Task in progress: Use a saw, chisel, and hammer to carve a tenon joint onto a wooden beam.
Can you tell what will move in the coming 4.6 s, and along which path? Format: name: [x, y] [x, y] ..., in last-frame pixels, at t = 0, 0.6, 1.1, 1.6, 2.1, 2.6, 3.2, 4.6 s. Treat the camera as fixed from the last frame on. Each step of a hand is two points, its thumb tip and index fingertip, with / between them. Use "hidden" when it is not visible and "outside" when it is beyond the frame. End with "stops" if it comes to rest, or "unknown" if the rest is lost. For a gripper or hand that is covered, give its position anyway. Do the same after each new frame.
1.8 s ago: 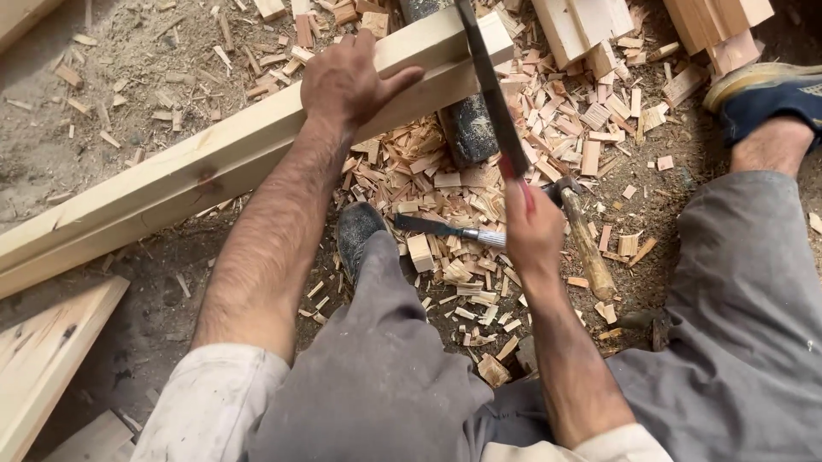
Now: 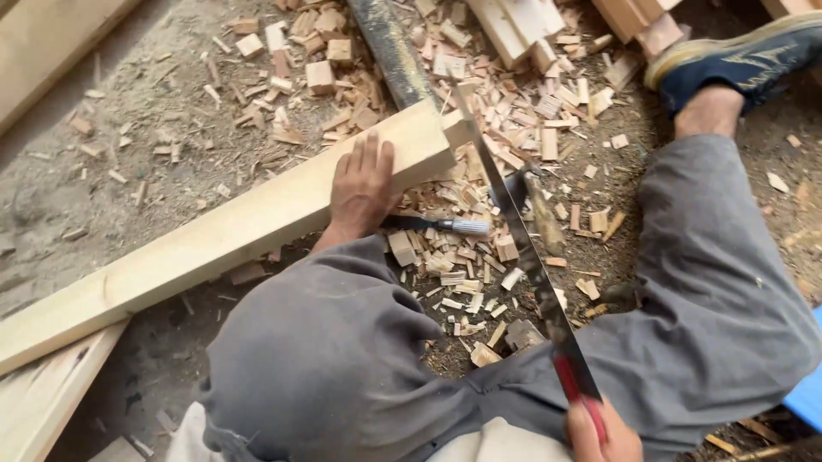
long pale wooden beam: [225, 240] [231, 219] [238, 211] [231, 217] [234, 196] [247, 190] [256, 189] [251, 185]
hand saw with red handle: hidden [477, 166] [550, 159] [618, 152] [570, 132] stops
adze hammer with wooden handle: [539, 209] [539, 209] [539, 209] [539, 209] [548, 181] [541, 95] [566, 41] [546, 41]
left hand: [398, 181]/[383, 142] [405, 167]/[388, 126] [407, 162]/[392, 119] [412, 164]/[395, 118] [402, 150]/[386, 107] [401, 149]/[380, 115] [400, 151]/[377, 121] [389, 142]/[365, 122]

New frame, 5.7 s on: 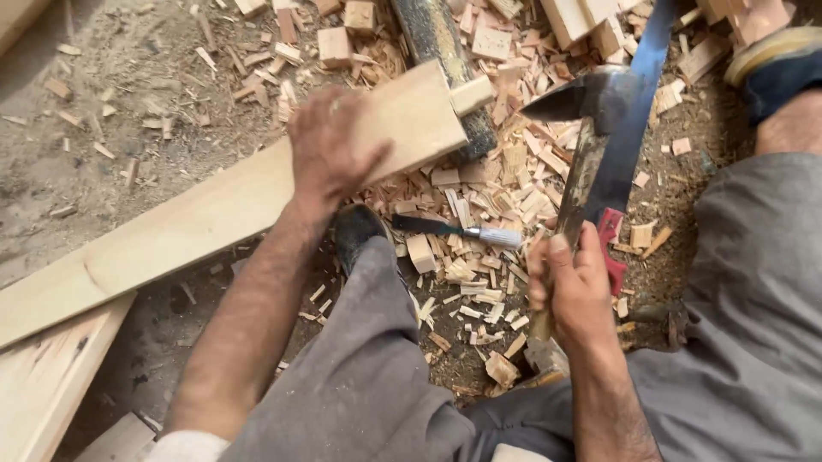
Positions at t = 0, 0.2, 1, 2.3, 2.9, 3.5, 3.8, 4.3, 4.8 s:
long pale wooden beam: [218, 216] [219, 214] [223, 220] [212, 203] [221, 204] [216, 194] [266, 192] [268, 192] [264, 187]
adze hammer with wooden handle: [578, 180] [584, 164] [645, 153] [518, 171] [579, 203] [587, 220] [613, 200] [568, 184] [652, 158]
left hand: [390, 145]/[360, 99] [367, 129]/[339, 99] [355, 139]/[334, 113] [351, 130]/[328, 100] [356, 158]/[324, 109] [327, 166]/[320, 116] [404, 185]/[396, 138] [415, 176]/[400, 106] [413, 173]/[398, 103]
right hand: [559, 232]/[551, 231] [565, 208]/[540, 213] [656, 168]/[601, 169] [525, 195]/[501, 205] [568, 240]/[535, 254] [593, 258]/[561, 268] [608, 250]/[574, 258] [565, 216]/[539, 230] [681, 165]/[613, 175]

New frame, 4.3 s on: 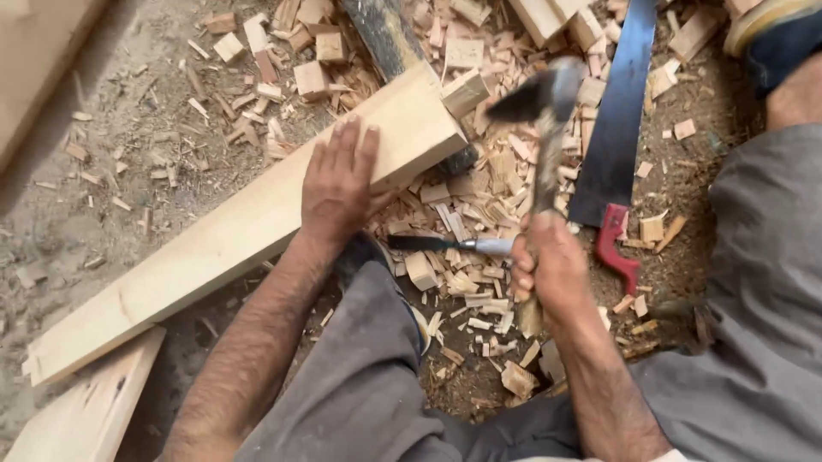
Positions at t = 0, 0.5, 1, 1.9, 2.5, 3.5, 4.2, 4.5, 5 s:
long pale wooden beam: [250, 225] [245, 220] [241, 222] [231, 226] [228, 218] [226, 224] [219, 221] [220, 211] [214, 223]
adze hammer with wooden handle: [545, 180] [621, 147] [673, 164] [513, 150] [497, 150] [528, 177] [549, 173] [577, 172] [587, 161]
left hand: [397, 188]/[369, 123] [395, 185]/[366, 120] [394, 189]/[365, 120] [375, 179]/[351, 120] [376, 192]/[352, 127] [367, 178]/[345, 114] [356, 175]/[339, 112] [347, 170]/[340, 106] [356, 167]/[339, 104]
right hand: [545, 214]/[523, 230] [651, 151]/[587, 168] [720, 164]/[634, 177] [521, 177]/[500, 202] [503, 199]/[486, 218] [530, 199]/[502, 218] [565, 176]/[524, 200] [598, 177]/[550, 193] [572, 176]/[532, 193]

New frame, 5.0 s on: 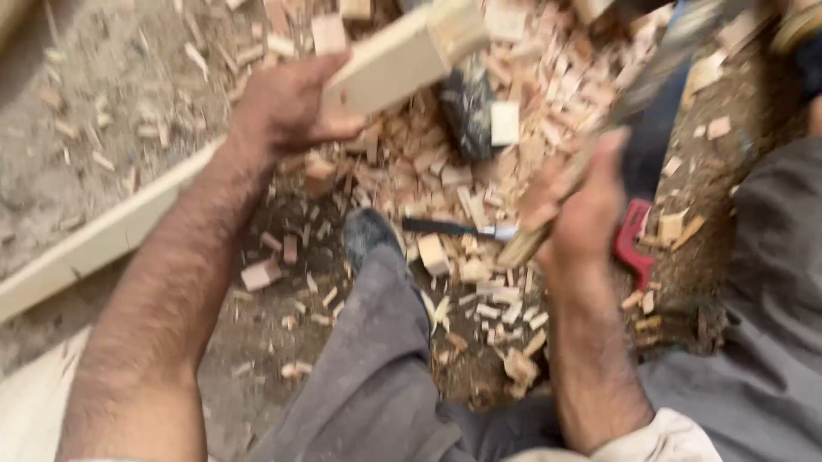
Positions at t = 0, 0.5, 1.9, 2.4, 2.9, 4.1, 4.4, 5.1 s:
long pale wooden beam: [205, 173] [218, 179] [141, 179] [141, 179] [141, 179] [141, 179] [141, 179] [187, 153]
adze hammer with wooden handle: [629, 109] [591, 236] [557, 108] stops
left hand: [363, 122]/[350, 50] [387, 141]/[352, 81] outside unknown
right hand: [598, 140]/[553, 158] [591, 269]/[576, 281] [638, 292]/[635, 281] [622, 305]/[618, 293] [617, 323]/[612, 306] [657, 288]/[653, 276] [532, 215]/[548, 190] [605, 233]/[627, 208]

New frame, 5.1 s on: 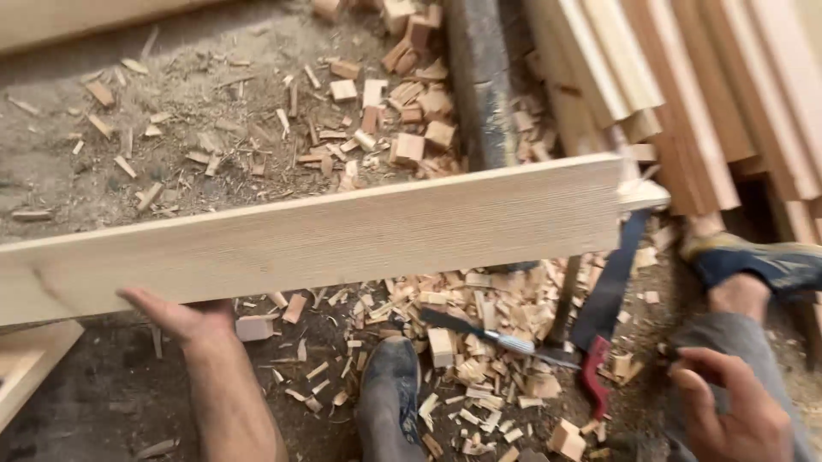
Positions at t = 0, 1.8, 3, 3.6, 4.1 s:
long pale wooden beam: [295, 244] hidden [357, 228] [369, 214] [307, 283]
hand saw with red handle: [608, 295] [608, 295] [608, 295] [662, 310] [815, 363]
right hand: [682, 369]/[692, 354] outside [668, 446]/[681, 442] [640, 420]/[654, 410] outside

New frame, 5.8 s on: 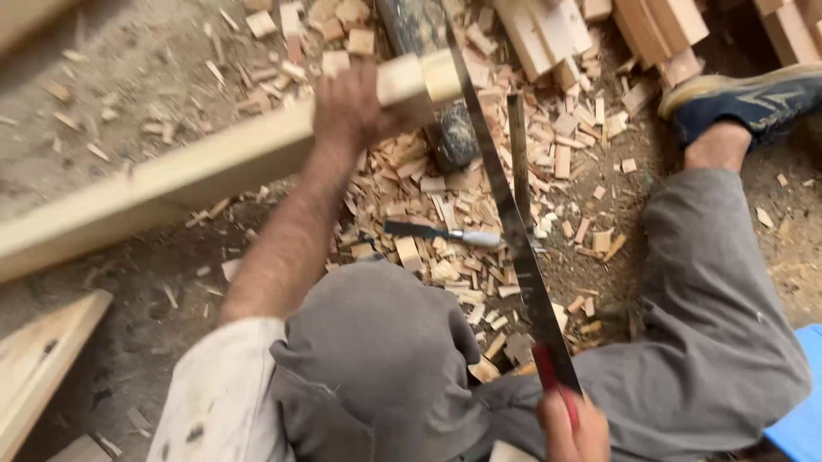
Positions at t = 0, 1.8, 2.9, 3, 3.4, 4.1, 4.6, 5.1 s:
long pale wooden beam: [218, 167] [214, 189] [215, 193] [214, 182] [206, 190] [241, 220] [278, 208] [279, 206]
hand saw with red handle: [511, 225] [643, 353] [576, 158] stops
adze hammer with wooden handle: [519, 160] [519, 160] [484, 169] [479, 201] [526, 276] [546, 269] [628, 202] [656, 202]
left hand: [422, 121]/[376, 81] [407, 148]/[399, 117] [395, 158]/[382, 131] [406, 158]/[381, 124] [408, 154]/[380, 120] [408, 191]/[399, 143] [416, 196]/[402, 147] [413, 195]/[398, 150]
right hand: [546, 413]/[541, 415] [631, 410]/[638, 397] [507, 181]/[490, 181] [499, 202]/[488, 205] [529, 274]/[507, 281] [536, 297]/[510, 304] [620, 241]/[577, 245] [635, 236]/[595, 238]

